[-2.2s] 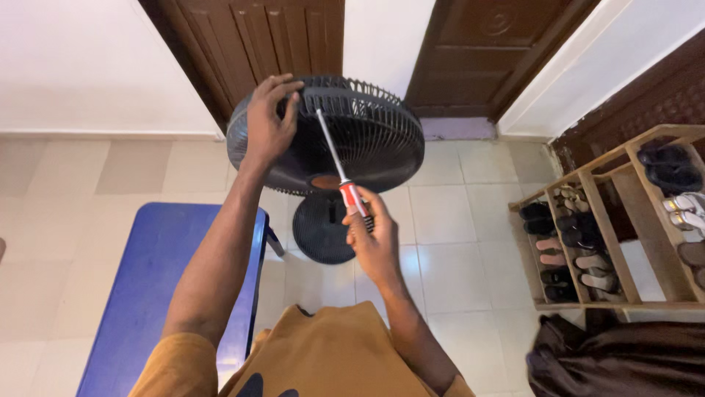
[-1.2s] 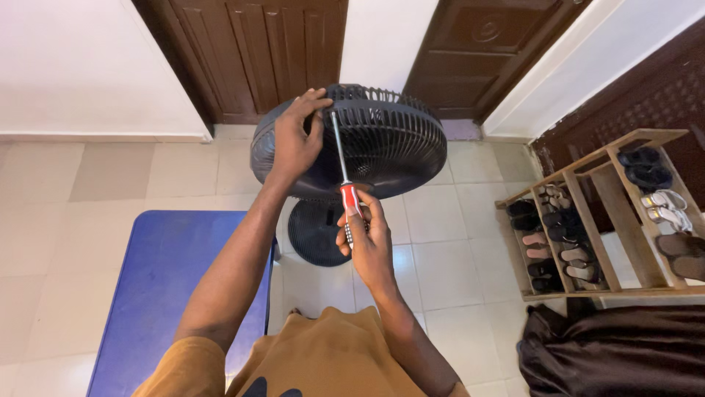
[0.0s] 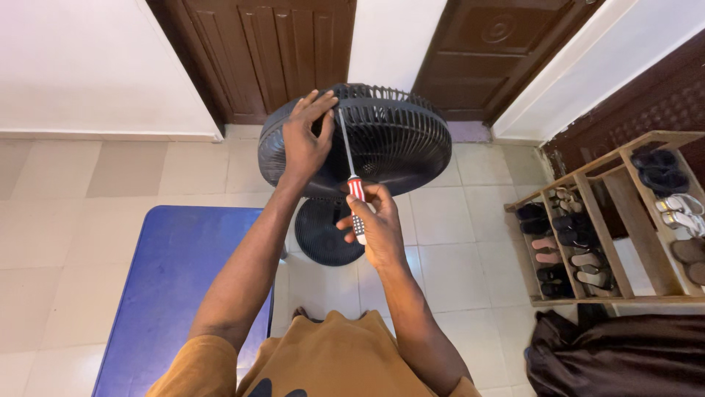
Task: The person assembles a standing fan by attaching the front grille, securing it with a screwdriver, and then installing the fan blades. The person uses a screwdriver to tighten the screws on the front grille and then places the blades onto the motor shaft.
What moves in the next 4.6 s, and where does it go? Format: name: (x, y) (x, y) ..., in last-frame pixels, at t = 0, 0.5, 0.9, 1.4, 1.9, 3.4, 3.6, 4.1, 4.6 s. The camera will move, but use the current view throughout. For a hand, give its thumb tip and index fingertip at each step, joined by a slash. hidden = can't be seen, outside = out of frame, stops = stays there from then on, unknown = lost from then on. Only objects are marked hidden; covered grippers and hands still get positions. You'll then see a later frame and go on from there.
red and white handled screwdriver: (352, 176) (363, 167) (344, 163) stops
left hand: (330, 113)/(334, 100) (330, 131)/(332, 117) (345, 146)/(350, 162) (348, 142)/(349, 152) (346, 145)/(346, 163) (343, 149)/(345, 160) (335, 148)/(345, 156) (337, 151)/(346, 164) (335, 149)/(345, 164)
right hand: (352, 195)/(353, 191) (372, 187)/(369, 173) (355, 189)/(361, 171) (351, 196)/(355, 186) (344, 195)/(349, 188) (352, 182)/(331, 193) (355, 190)/(334, 194) (359, 184)/(336, 194) (351, 187)/(336, 187)

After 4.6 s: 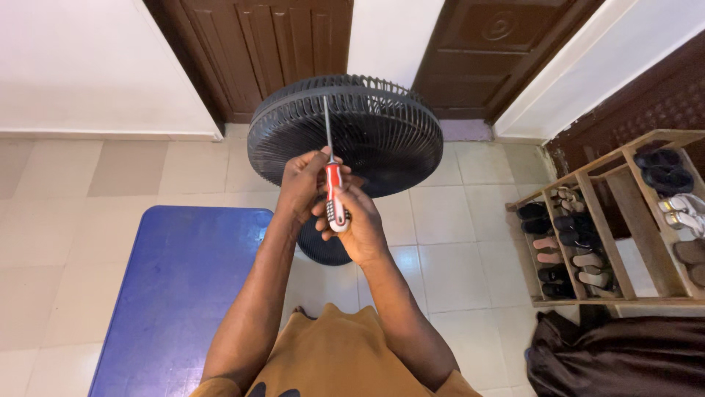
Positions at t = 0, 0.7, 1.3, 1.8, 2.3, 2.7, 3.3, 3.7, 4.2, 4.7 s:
red and white handled screwdriver: (332, 163) (334, 166) (339, 185) (420, 213) (466, 212) (463, 206) (450, 211) (448, 206) stops
left hand: (325, 149)/(335, 165) (332, 148)/(340, 161) (337, 170)/(345, 183) (421, 204)/(426, 214) (464, 202)/(465, 211) (462, 195)/(463, 203) (452, 138)/(444, 102) (435, 138)/(428, 108) (435, 137)/(428, 109) (449, 182)/(452, 169)
right hand: (339, 188)/(326, 188) (330, 191)/(331, 186) (340, 205)/(333, 202) (412, 231)/(409, 228) (473, 223)/(457, 227) (471, 216)/(456, 221) (453, 220)/(442, 221) (450, 213)/(438, 217) stops

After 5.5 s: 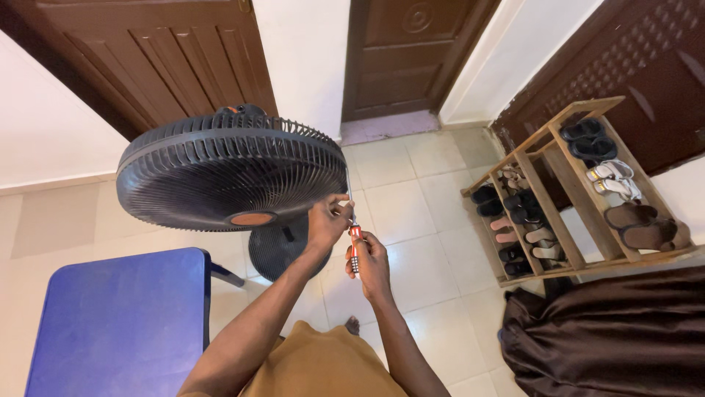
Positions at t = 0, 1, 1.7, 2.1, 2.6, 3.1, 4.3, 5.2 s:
red and white handled screwdriver: (354, 225) (358, 218) (352, 223) (350, 224) (353, 222) (351, 224) (350, 224) (284, 264)
left hand: (352, 204)/(347, 198) (354, 196)/(354, 201) (351, 200)/(353, 204) (351, 197)/(354, 196) (354, 199)/(354, 201) (355, 197)/(354, 204) (351, 195)/(354, 202) (283, 271)/(287, 258)
right hand: (355, 234)/(347, 235) (368, 232)/(360, 227) (364, 241)/(354, 241) (360, 237)/(348, 237) (353, 241)/(355, 236) (360, 239)/(351, 235) (359, 237)/(353, 229) (296, 287)/(293, 269)

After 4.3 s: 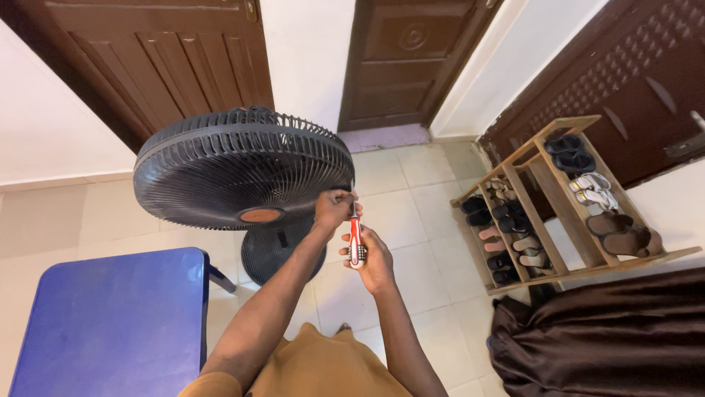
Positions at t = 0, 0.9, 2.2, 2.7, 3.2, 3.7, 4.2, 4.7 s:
red and white handled screwdriver: (355, 219) (289, 257) (78, 378) (90, 354) (104, 305) (106, 304) (110, 295) (110, 295)
left hand: (354, 193)/(357, 200) (290, 263)/(293, 251) (114, 381)/(111, 380) (125, 355)/(121, 356) (146, 304)/(143, 306) (143, 308)/(140, 311) (188, 326)/(173, 321) (114, 242)/(98, 232)
right hand: (364, 232)/(357, 225) (302, 280)/(299, 262) (122, 378)/(122, 370) (136, 351)/(134, 347) (139, 301)/(138, 299) (145, 302)/(145, 292) (232, 281)/(237, 273) (319, 211)/(352, 185)

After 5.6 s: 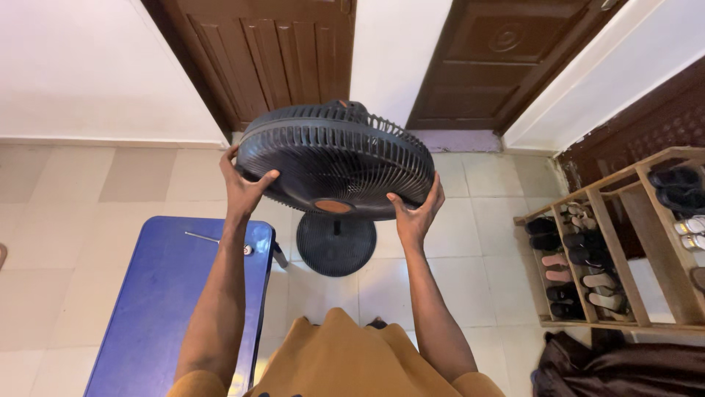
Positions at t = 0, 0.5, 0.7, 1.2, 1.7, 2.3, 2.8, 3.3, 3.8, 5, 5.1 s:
black front fan grille with orange badge: (335, 171) (336, 177) (335, 191) (348, 234) (340, 236) (370, 243) (354, 278) (307, 358) (309, 319) outside outside
left hand: (278, 173)/(235, 146) (277, 176)/(238, 150) (284, 190)/(242, 159) (294, 229)/(248, 214) (272, 226)/(223, 216) (262, 246)/(242, 215) (227, 254)/(218, 238) (173, 303)/(192, 292) (155, 318)/(189, 304) outside/(81, 386) outside/(66, 389)
right hand: (385, 196)/(440, 173) (391, 196)/(437, 176) (392, 213)/(433, 195) (407, 236)/(447, 214) (431, 228)/(451, 204) (478, 217)/(469, 221) (478, 252)/(480, 235) (446, 308)/(449, 300) (466, 323)/(447, 316) (403, 317)/(386, 295) (370, 321)/(358, 293)

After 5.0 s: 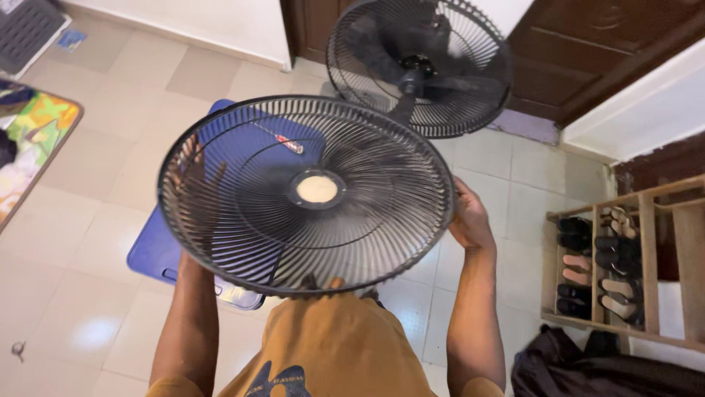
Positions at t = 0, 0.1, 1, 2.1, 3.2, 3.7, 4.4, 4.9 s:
black front fan grille with orange badge: (310, 194) (284, 183) (212, 165) (206, 178) (227, 180) stops
black standing fan: (418, 66) (418, 66) (418, 66) (418, 66) (418, 66) (405, 58) (406, 69) (414, 67)
left hand: (173, 183)/(190, 152) (155, 186)/(174, 156) (176, 222)/(139, 217) (183, 237)/(156, 236) (366, 125)/(347, 98) (370, 44)/(351, 37) (440, 94)/(438, 85) (389, 66)/(381, 69)
right hand: (448, 193)/(437, 173) (415, 194)/(410, 171) (293, 175)/(310, 164) (273, 193)/(292, 171) (403, 141)/(412, 135) (423, 98)/(444, 67) (394, 123)/(401, 117) (430, 90)/(446, 87)

